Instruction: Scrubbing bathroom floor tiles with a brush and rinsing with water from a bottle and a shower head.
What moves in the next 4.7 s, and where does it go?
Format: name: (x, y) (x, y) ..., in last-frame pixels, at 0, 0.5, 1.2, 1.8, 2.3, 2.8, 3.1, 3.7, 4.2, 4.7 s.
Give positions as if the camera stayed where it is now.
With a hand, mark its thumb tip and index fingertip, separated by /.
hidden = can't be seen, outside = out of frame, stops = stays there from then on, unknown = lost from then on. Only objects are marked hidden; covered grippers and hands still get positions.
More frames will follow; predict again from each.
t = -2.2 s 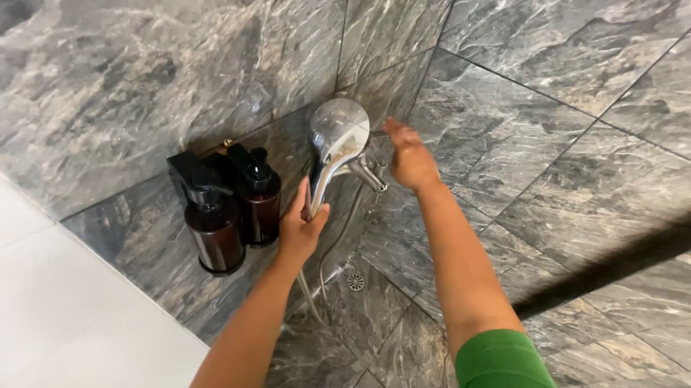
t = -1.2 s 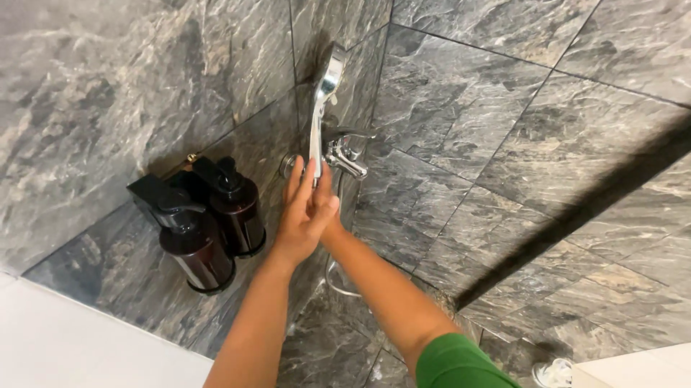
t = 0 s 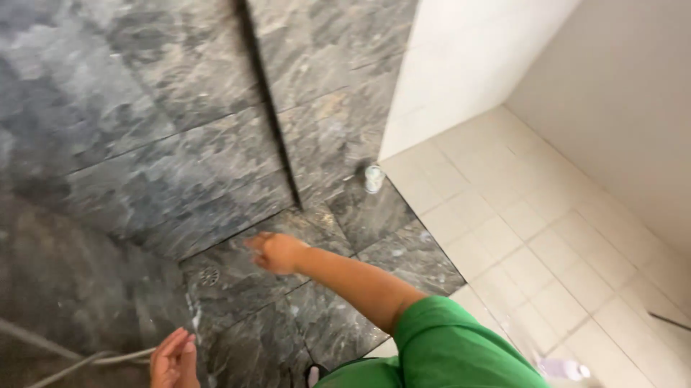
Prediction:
clear plastic bottle: (561, 370) (561, 370) (561, 370) (561, 370) (509, 317) (447, 299) (423, 308) (438, 325) (473, 311) (442, 272)
white bottle cap: (584, 372) (584, 372) (584, 372) (584, 372) (515, 337) (454, 305) (437, 314) (454, 338) (475, 297) (453, 244)
green and pink scrub brush: hidden outside outside outside (604, 292) (564, 281) (538, 237) (525, 220) (567, 246) (567, 246)
left hand: (189, 340)/(180, 333) (453, 279)/(453, 270) (601, 294)/(598, 287) (563, 288)/(575, 270) (549, 279)/(553, 276) (505, 267)/(507, 259) (490, 272)/(487, 265) (486, 283)/(483, 278) (499, 276)/(490, 263) (494, 276)/(470, 257)
right hand: (254, 260)/(245, 239) (565, 313)/(566, 306) (665, 366)/(672, 362) (575, 284)/(580, 277) (565, 304)/(571, 303) (554, 302)/(566, 305) (538, 272)/(537, 271) (525, 259)/(530, 249) (488, 289)/(481, 269) (488, 260)/(481, 246)

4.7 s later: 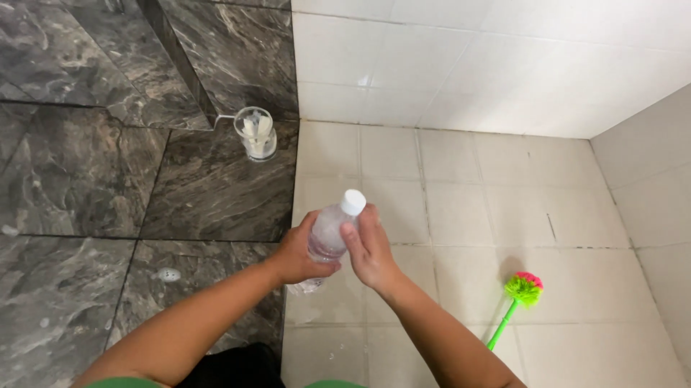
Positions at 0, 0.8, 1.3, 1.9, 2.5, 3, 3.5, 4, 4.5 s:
clear plastic bottle: (327, 239) (307, 231) (292, 219) (292, 213) (291, 210) (290, 210) (289, 210) (293, 215) (310, 268)
white bottle cap: (353, 202) (388, 206) (367, 227) (368, 231) (368, 231) (376, 230) (379, 234) (404, 206) (347, 194)
left hand: (337, 270)/(329, 216) (301, 260)/(305, 202) (296, 241)/(311, 193) (291, 232)/(319, 192) (290, 229)/(321, 191) (292, 218)/(324, 190) (295, 214)/(323, 192) (298, 240)/(305, 188) (298, 286)/(332, 243)
right hand: (337, 230)/(353, 203) (377, 219)/(387, 204) (361, 241)/(375, 219) (366, 245)/(377, 225) (367, 244)/(378, 225) (374, 243)/(387, 222) (374, 246)/(388, 226) (399, 212)/(409, 194) (353, 272)/(344, 263)

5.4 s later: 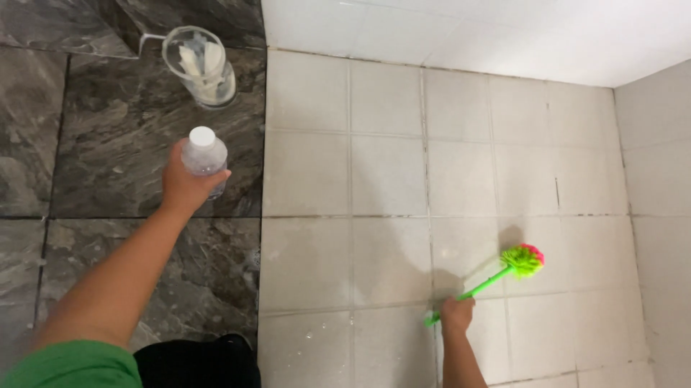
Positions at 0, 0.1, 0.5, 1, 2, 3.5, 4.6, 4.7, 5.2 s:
clear plastic bottle: (205, 164) (203, 163) (192, 180) stops
green and pink scrub brush: (491, 280) (467, 247) (448, 199) (365, 154) (343, 112) (363, 151) (337, 176) (408, 152) (421, 182)
left hand: (228, 175)/(191, 141) (223, 172)/(185, 141) (205, 150)/(197, 143) (194, 162)/(187, 168) (198, 165)/(191, 171) (193, 157)/(186, 166) (196, 144)/(186, 157) (192, 145)/(185, 154) (201, 140)/(192, 149)
right hand: (451, 296)/(463, 300) (438, 272)/(445, 269) (419, 229)/(419, 237) (393, 179)/(400, 186) (348, 160)/(357, 145) (395, 178)/(405, 173) (376, 204)/(388, 203) (411, 193)/(415, 202) (414, 223)/(417, 231)

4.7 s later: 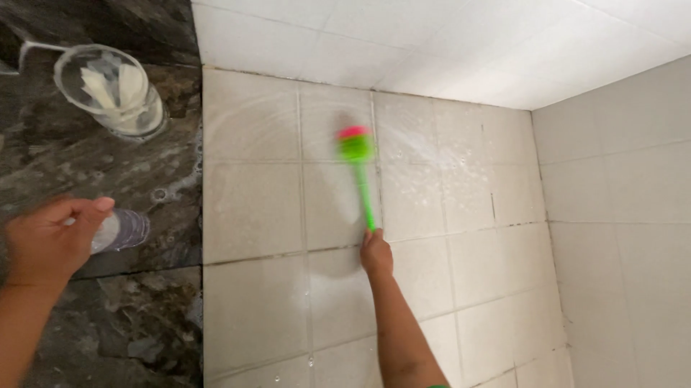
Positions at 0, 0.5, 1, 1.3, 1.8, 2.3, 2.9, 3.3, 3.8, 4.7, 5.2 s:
green and pink scrub brush: (362, 185) (378, 217) (387, 264) (369, 262) (323, 188) (374, 157) (284, 286) (363, 236) (410, 245) (437, 264) (337, 328)
left hand: (108, 205)/(98, 215) (120, 197)/(108, 208) (131, 246)/(105, 220) (134, 325)/(134, 292) outside outside outside outside outside outside outside
right hand: (367, 230)/(372, 238) (372, 261)/(376, 268) (414, 312)/(421, 314) (406, 303)/(414, 302) (376, 225)/(377, 207) (373, 204)/(374, 206) (348, 263)/(359, 256) (397, 277)/(406, 275) (401, 294)/(398, 300) (427, 312)/(423, 321) (392, 341)/(400, 327)

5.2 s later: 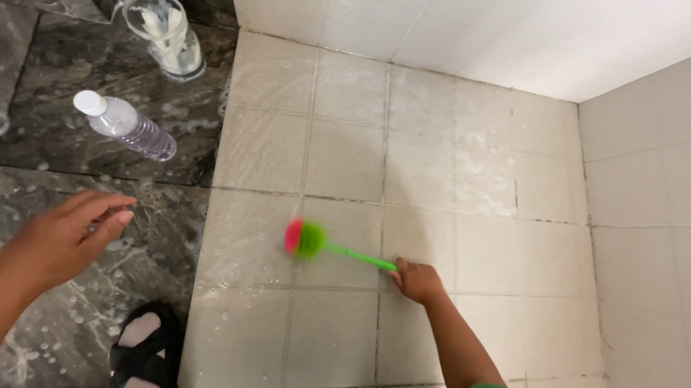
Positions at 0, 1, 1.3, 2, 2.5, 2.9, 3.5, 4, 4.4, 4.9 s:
green and pink scrub brush: (343, 252) (383, 157) (312, 118) (238, 199) (256, 225) (263, 280) (392, 221) (332, 227) (322, 308) (402, 230)
left hand: (127, 216)/(127, 203) (105, 206)/(109, 193) (96, 218)/(98, 207) outside outside (54, 345)/(38, 311) (136, 265)/(135, 236) (157, 240)/(163, 219) (177, 227)/(182, 207) (126, 286)/(127, 260)
right hand: (391, 272)/(403, 266) (407, 203)/(412, 192) (358, 154)/(364, 141) (298, 218)/(296, 203) (307, 232)/(313, 224) (320, 258)/(329, 253) (374, 268)/(376, 276) (368, 268)/(378, 269) (368, 335)/(379, 332) (420, 277)/(429, 284)

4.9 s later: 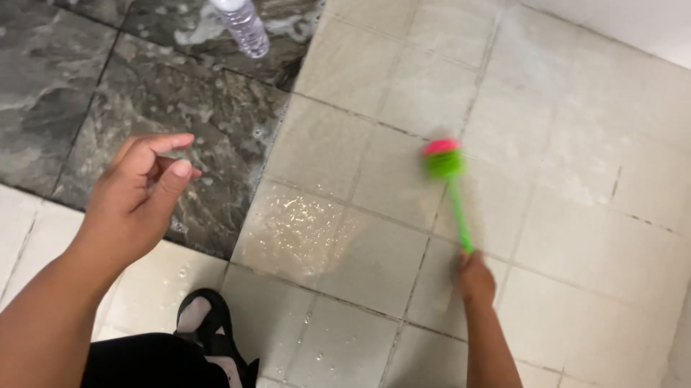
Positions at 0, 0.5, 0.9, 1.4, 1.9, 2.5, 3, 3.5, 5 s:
green and pink scrub brush: (456, 200) (380, 145) (312, 190) (425, 148) (411, 181) (403, 151) (386, 161) (373, 169) (408, 284)
left hand: (186, 167)/(190, 143) (113, 288)/(107, 251) (73, 358)/(73, 314) (59, 337)/(60, 302) (117, 271)/(106, 225) (91, 290)/(82, 246) (91, 313)/(94, 263) (168, 285)/(183, 245) (261, 161)/(273, 142)
right hand: (463, 253)/(469, 263) (399, 192)/(411, 196) (360, 205)/(374, 200) (415, 199)/(425, 207) (428, 226)/(428, 238) (411, 203)/(422, 205) unknown

